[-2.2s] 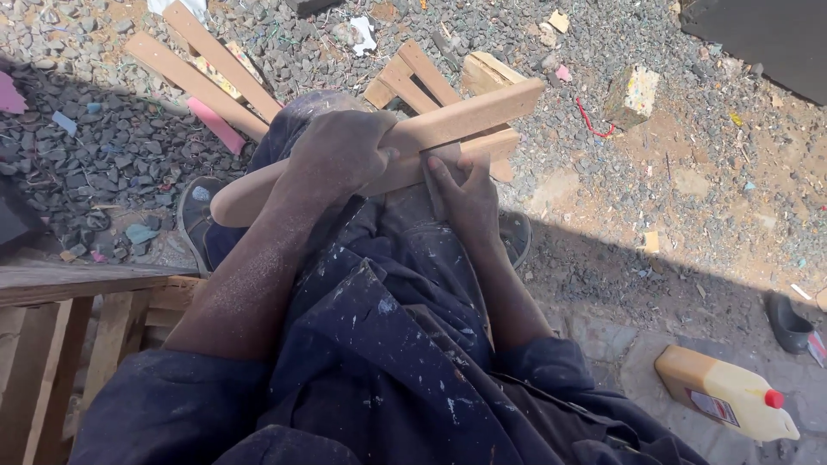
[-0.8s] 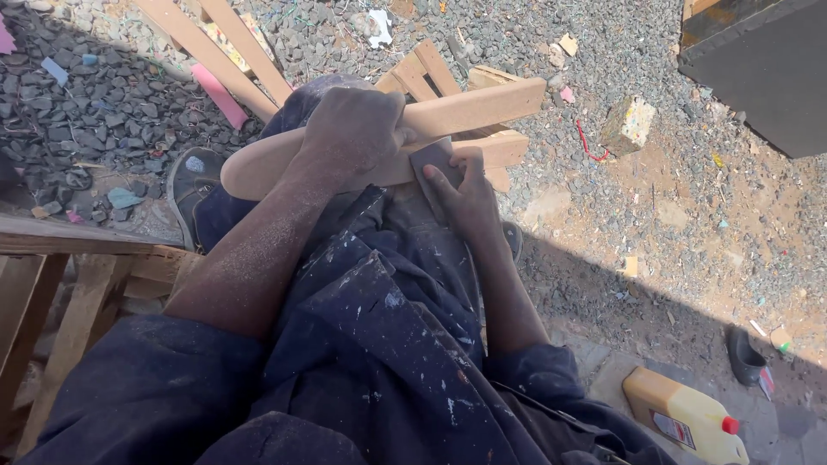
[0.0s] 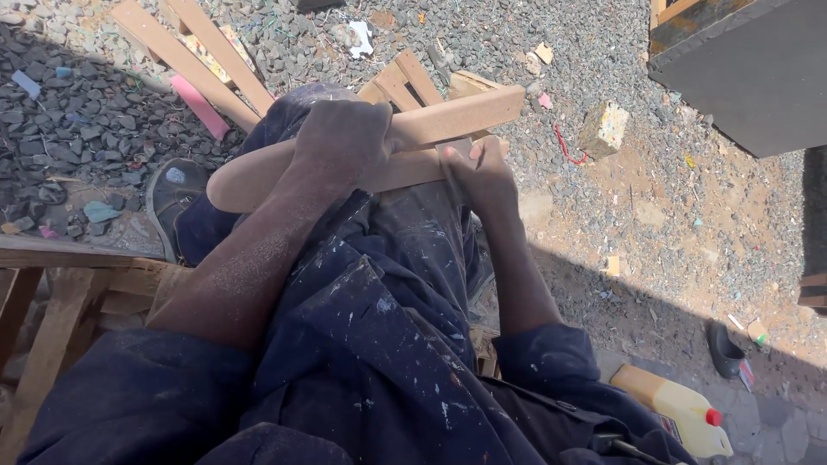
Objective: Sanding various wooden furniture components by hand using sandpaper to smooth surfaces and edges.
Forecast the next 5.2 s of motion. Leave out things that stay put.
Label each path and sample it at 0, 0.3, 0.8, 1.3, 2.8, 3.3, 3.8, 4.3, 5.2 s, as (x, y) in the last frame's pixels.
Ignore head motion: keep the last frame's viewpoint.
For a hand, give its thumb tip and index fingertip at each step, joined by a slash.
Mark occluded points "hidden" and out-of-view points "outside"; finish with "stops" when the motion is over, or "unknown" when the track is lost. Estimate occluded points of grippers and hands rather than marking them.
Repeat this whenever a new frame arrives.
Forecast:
folded dark sandpaper: (456, 165) (482, 163) (489, 159) (479, 164) (418, 164) (466, 160) (417, 175) (424, 192) (433, 176)
left hand: (388, 128)/(372, 134) (389, 145)/(378, 149) (367, 160)/(374, 152) (374, 137)/(363, 143) (376, 133)/(364, 135) (388, 138)/(371, 144) (379, 142)/(370, 130) (393, 161)/(379, 156) (388, 157)/(380, 155)
right hand: (449, 153)/(473, 160) (480, 150)/(506, 159) (490, 154)/(509, 158) (476, 161)/(490, 172) (406, 157)/(441, 175) (457, 146)/(486, 160) (406, 162)/(437, 174) (416, 188)/(428, 166) (433, 182)/(422, 195)

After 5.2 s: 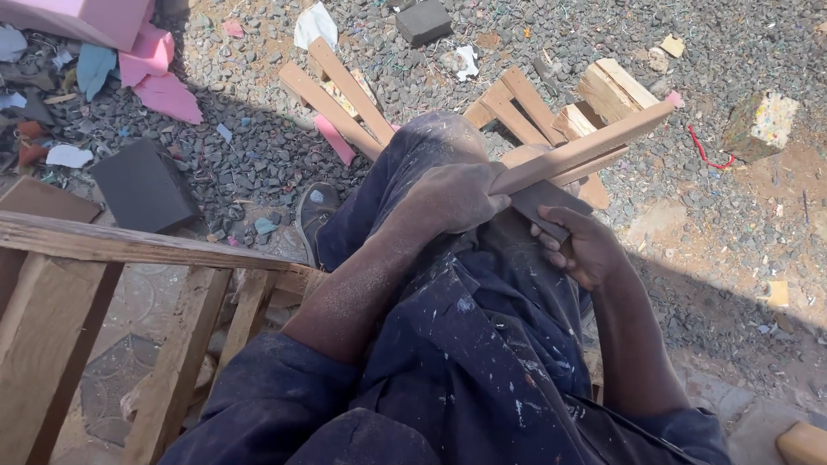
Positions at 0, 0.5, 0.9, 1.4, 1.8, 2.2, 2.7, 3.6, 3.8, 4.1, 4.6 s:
V-shaped wooden furniture piece: (510, 181) (505, 180) (505, 181) (498, 176) (486, 188) (487, 191) (499, 186) (485, 180) (483, 180) (484, 184) (483, 168)
folded dark sandpaper: (548, 205) (594, 172) (590, 173) (531, 189) (534, 193) (557, 186) (592, 168) (528, 188) (548, 177) (592, 166) (649, 186)
left hand: (503, 193)/(495, 191) (493, 186)/(489, 173) (494, 187)/(491, 166) (488, 183)/(485, 156) (474, 151)/(482, 153) (463, 167)/(479, 156) (483, 200)/(473, 197) (466, 201)/(461, 184) (468, 202)/(465, 185) (459, 197)/(460, 187) (457, 178)/(456, 167)
right hand: (548, 212)/(537, 225) (577, 179)/(573, 192) (570, 185)/(564, 193) (516, 188)/(520, 199) (522, 193)/(524, 208) (541, 186)/(540, 197) (562, 180)/(577, 181) (514, 192)/(524, 209) (529, 179)/(535, 195) (572, 176)/(567, 172) (642, 195)/(634, 215)

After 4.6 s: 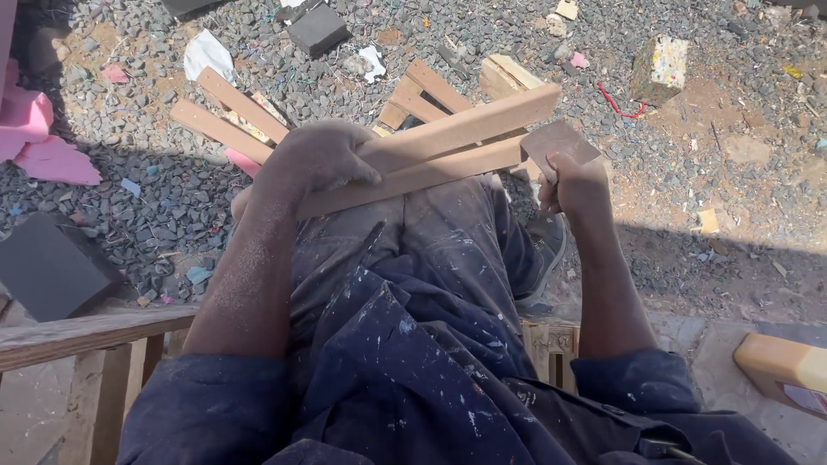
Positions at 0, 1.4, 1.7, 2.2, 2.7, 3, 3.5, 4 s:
V-shaped wooden furniture piece: (390, 160) (406, 158) (403, 159) (399, 158) (403, 158) (406, 158) (409, 155) (406, 151)
folded dark sandpaper: (558, 147) (540, 147) (488, 156) (519, 152) (500, 161) (489, 161) (479, 158) (423, 185)
left hand: (364, 176)/(363, 164) (385, 171)/(385, 157) (382, 175)/(383, 156) (381, 175)/(383, 154) (384, 174)/(387, 155) stops
right hand: (554, 158)/(550, 178) (551, 159)/(538, 135) (475, 170)/(474, 145) (521, 155)/(515, 141) (490, 155)/(494, 152) (484, 151)/(487, 161) (471, 146)/(486, 157) (413, 201)/(429, 192)

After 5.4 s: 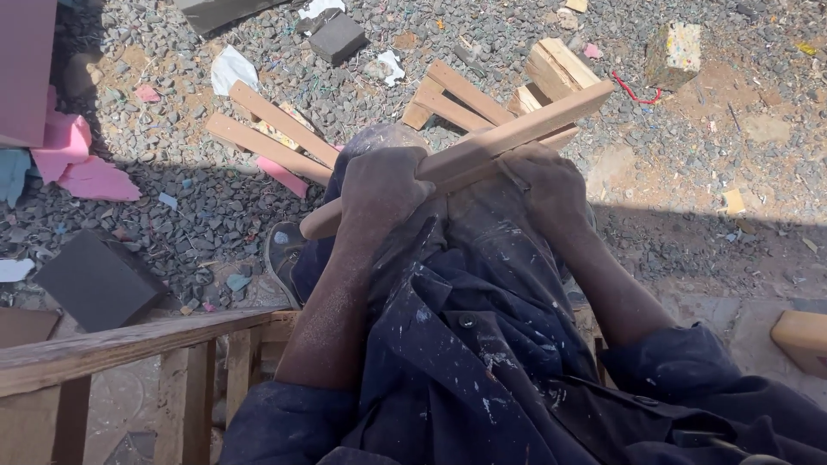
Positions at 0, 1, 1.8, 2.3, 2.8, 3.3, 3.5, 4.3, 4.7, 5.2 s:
V-shaped wooden furniture piece: (445, 165) (445, 166) (448, 158) (446, 157) (433, 169) (438, 177) (438, 181) (482, 177) (469, 180) (468, 180)
folded dark sandpaper: (512, 169) (487, 190) (508, 164) (507, 165) (574, 153) (521, 177) (520, 179) (535, 181) (510, 191) (535, 163)
left hand: (417, 181)/(420, 173) (417, 175)/(422, 173) (430, 178)/(423, 164) (438, 180)/(411, 167) (435, 171)/(397, 174) (419, 172)/(413, 173) (447, 158)/(417, 147) (485, 173)/(457, 161) (461, 153)/(453, 169) (461, 150)/(449, 170)
right hand: (514, 171)/(500, 163) (503, 195)/(476, 173) (500, 191)/(493, 176) (511, 204)/(496, 189) (600, 144)/(600, 137) (513, 183)/(530, 154) (502, 188)/(530, 151) (525, 188)/(548, 155) (500, 200)/(519, 169) (536, 167)/(558, 170)

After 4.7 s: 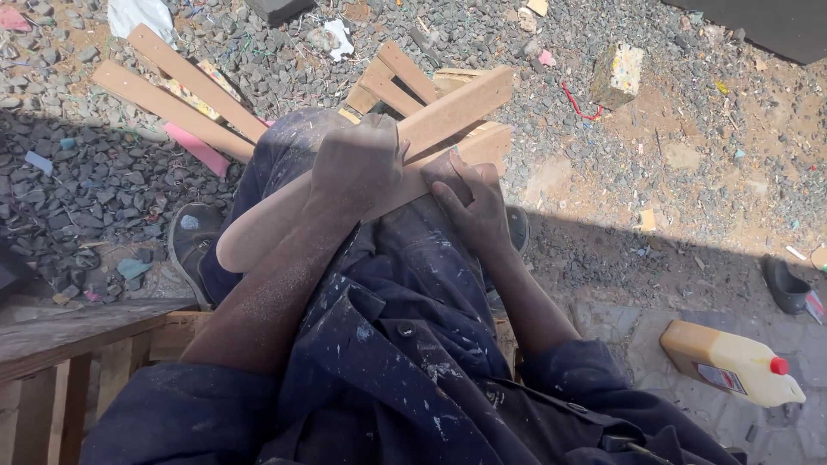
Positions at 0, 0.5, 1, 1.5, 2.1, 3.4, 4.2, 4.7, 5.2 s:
V-shaped wooden furniture piece: (401, 159) (400, 159) (405, 157) (395, 164) (398, 160) (391, 162) (378, 160) (400, 155) (415, 153)
folded dark sandpaper: (443, 177) (470, 150) (496, 134) (435, 164) (470, 154) (485, 145) (459, 156) (500, 163) (465, 167)
left hand: (394, 129)/(384, 145) (394, 125)/(380, 146) (401, 125)/(383, 151) (388, 118)/(370, 150) (391, 129)/(369, 152) (388, 121)/(367, 146) (372, 102)/(370, 132) (400, 121)/(389, 127) (410, 121)/(408, 155)
right hand: (432, 184)/(454, 155) (471, 154)/(491, 160) (494, 134)/(508, 121) (420, 180)/(443, 155) (475, 166)/(471, 153) (473, 160)/(483, 125) (451, 170)/(451, 146) (505, 148)/(523, 134) (463, 155)/(486, 156)

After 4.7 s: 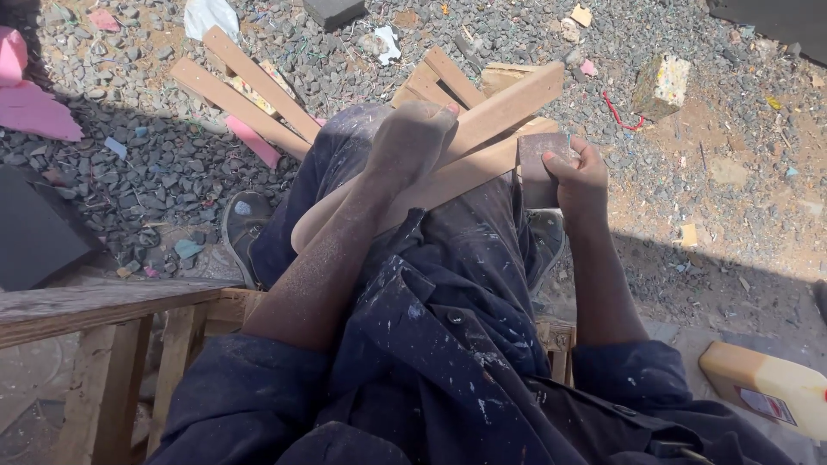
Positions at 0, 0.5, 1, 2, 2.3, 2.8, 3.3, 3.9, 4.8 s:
V-shaped wooden furniture piece: (445, 155) (462, 151) (457, 147) (468, 151) (457, 152) (454, 158) (454, 164) stops
folded dark sandpaper: (540, 168) (505, 170) (462, 195) (468, 199) (474, 198) (477, 189) stops
left hand: (447, 123)/(436, 128) (458, 121)/(455, 153) (451, 114)/(445, 145) (461, 146)/(453, 169) (441, 165)/(456, 150) (431, 175)/(455, 167) (434, 177)/(453, 166) (443, 182)/(454, 159) (446, 182)/(455, 152)
right hand: (546, 154)/(565, 140) (504, 158)/(527, 160) (465, 178)/(485, 175) (466, 179)/(479, 182) (503, 202)/(480, 210) (465, 189)/(455, 209) (468, 194)/(459, 210) (469, 193)/(462, 204) (468, 192)/(455, 209)

